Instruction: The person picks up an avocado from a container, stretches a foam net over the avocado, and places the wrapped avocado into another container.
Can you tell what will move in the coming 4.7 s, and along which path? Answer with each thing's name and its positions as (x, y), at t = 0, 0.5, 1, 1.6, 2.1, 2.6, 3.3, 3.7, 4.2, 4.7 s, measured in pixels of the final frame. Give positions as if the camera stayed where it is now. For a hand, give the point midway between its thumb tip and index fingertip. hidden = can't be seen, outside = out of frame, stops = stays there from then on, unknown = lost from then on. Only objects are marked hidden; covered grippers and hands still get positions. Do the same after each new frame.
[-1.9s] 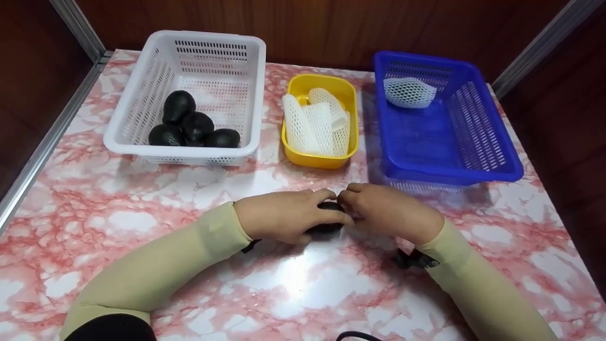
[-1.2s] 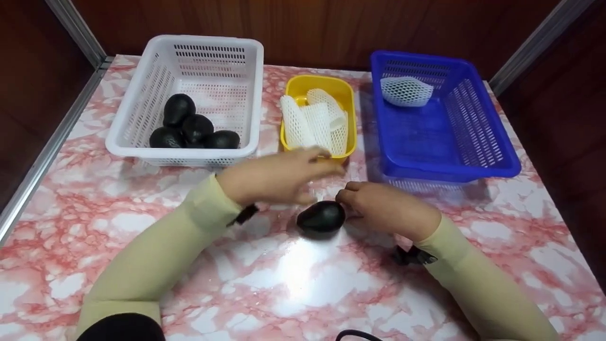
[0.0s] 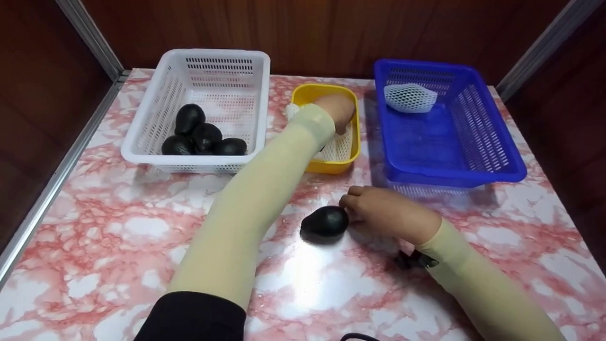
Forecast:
white foam net sleeve: hidden (353, 95) (306, 168) (284, 190) (279, 206) (281, 214) (284, 196) (285, 205) (286, 215) (286, 212)
left hand: (348, 124) (358, 85) (289, 158) (280, 192) (278, 191) (298, 207) (279, 198) (278, 202) (282, 214) (287, 209)
right hand: (351, 217) (352, 217) (351, 215) (350, 216) (349, 217) (350, 217) (350, 217) (351, 216) (350, 216) (339, 207)

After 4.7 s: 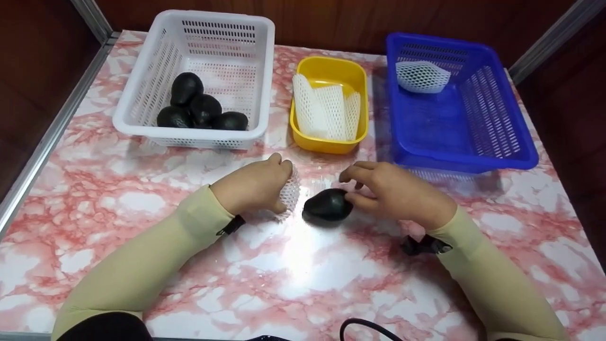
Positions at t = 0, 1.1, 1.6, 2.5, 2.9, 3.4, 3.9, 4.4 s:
dark avocado: (329, 206) (301, 187) (302, 188) (309, 191) stops
white foam net sleeve: (289, 192) (284, 201) (281, 187) (303, 193) (304, 190) (305, 189) (311, 190) (312, 191)
left hand: (290, 189) (285, 187) (291, 184) (319, 192) (305, 195) stops
right hand: (345, 189) (306, 185) (308, 186) (322, 187) (329, 189) (329, 187) (335, 189) (342, 191)

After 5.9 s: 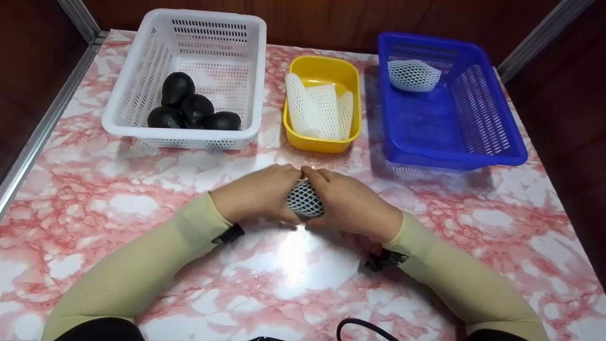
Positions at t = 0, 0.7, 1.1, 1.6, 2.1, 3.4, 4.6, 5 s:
dark avocado: (306, 197) (307, 199) (345, 145) (352, 139) (343, 161) (444, 27) (443, 93) (452, 94)
white foam net sleeve: (305, 197) (303, 200) (344, 144) (352, 138) (339, 159) (440, 26) (442, 94) (452, 94)
left hand: (305, 199) (293, 197) stops
right hand: (307, 193) (308, 197) (342, 133) (359, 123) (335, 161) (445, 33) (447, 88) (449, 63)

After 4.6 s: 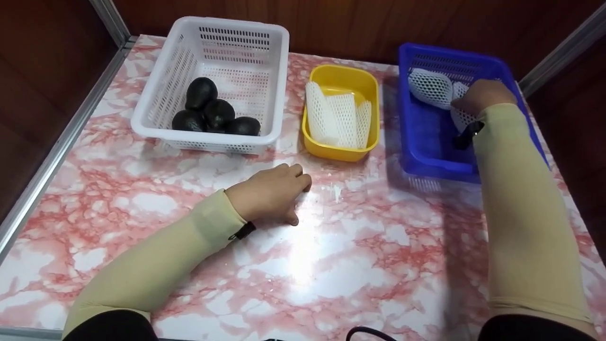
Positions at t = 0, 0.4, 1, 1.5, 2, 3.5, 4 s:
left hand: (305, 203) (304, 204) (304, 204) (304, 204) (304, 204) (318, 167) (246, 71)
right hand: (468, 101) (471, 76) (393, 89) (349, 181) (337, 214) (345, 206) (341, 212)

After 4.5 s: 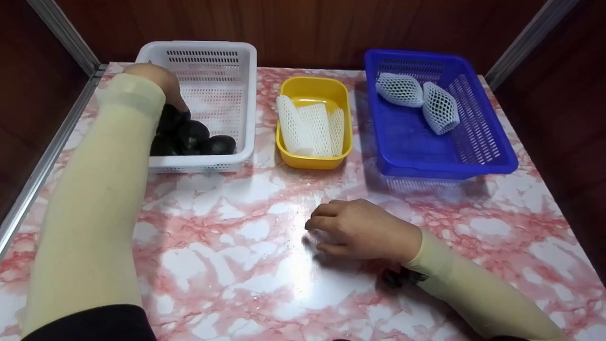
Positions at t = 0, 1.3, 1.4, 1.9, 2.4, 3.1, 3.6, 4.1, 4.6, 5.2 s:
dark avocado: (172, 117) (169, 81) (176, 75) (296, 209) (312, 240) (316, 235) (316, 234) (315, 227) (311, 219) (311, 219)
left hand: (183, 104) (182, 80) (190, 70) (306, 210) (321, 238) (324, 233) (325, 232) (326, 225) (314, 158) (309, 146)
right hand: (317, 234) (318, 233) (319, 232) (326, 224) (333, 216) (336, 218) (338, 218) (339, 218) (340, 214) (345, 210)

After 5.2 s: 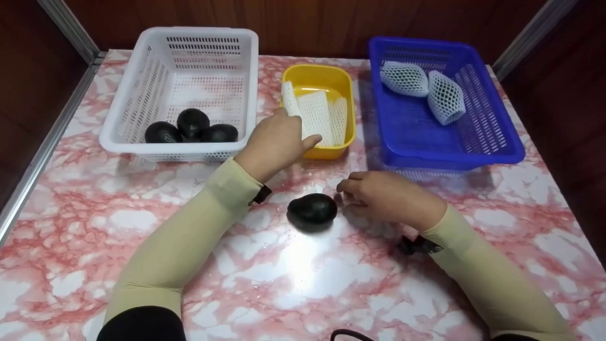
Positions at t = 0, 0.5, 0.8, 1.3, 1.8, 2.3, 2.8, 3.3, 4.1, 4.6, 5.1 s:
white foam net sleeve: (292, 102) (315, 94) (313, 117) (267, 199) (264, 207) (265, 208) (270, 206) (265, 208) (271, 210) stops
left hand: (311, 135) (312, 106) (295, 127) (250, 206) (282, 196) (274, 196) (282, 191) (269, 191) (269, 208) stops
right hand: (347, 200) (347, 199) (349, 200) (348, 200) (347, 201) (347, 201) (348, 201) (346, 202) (344, 197) (322, 207) (314, 202)

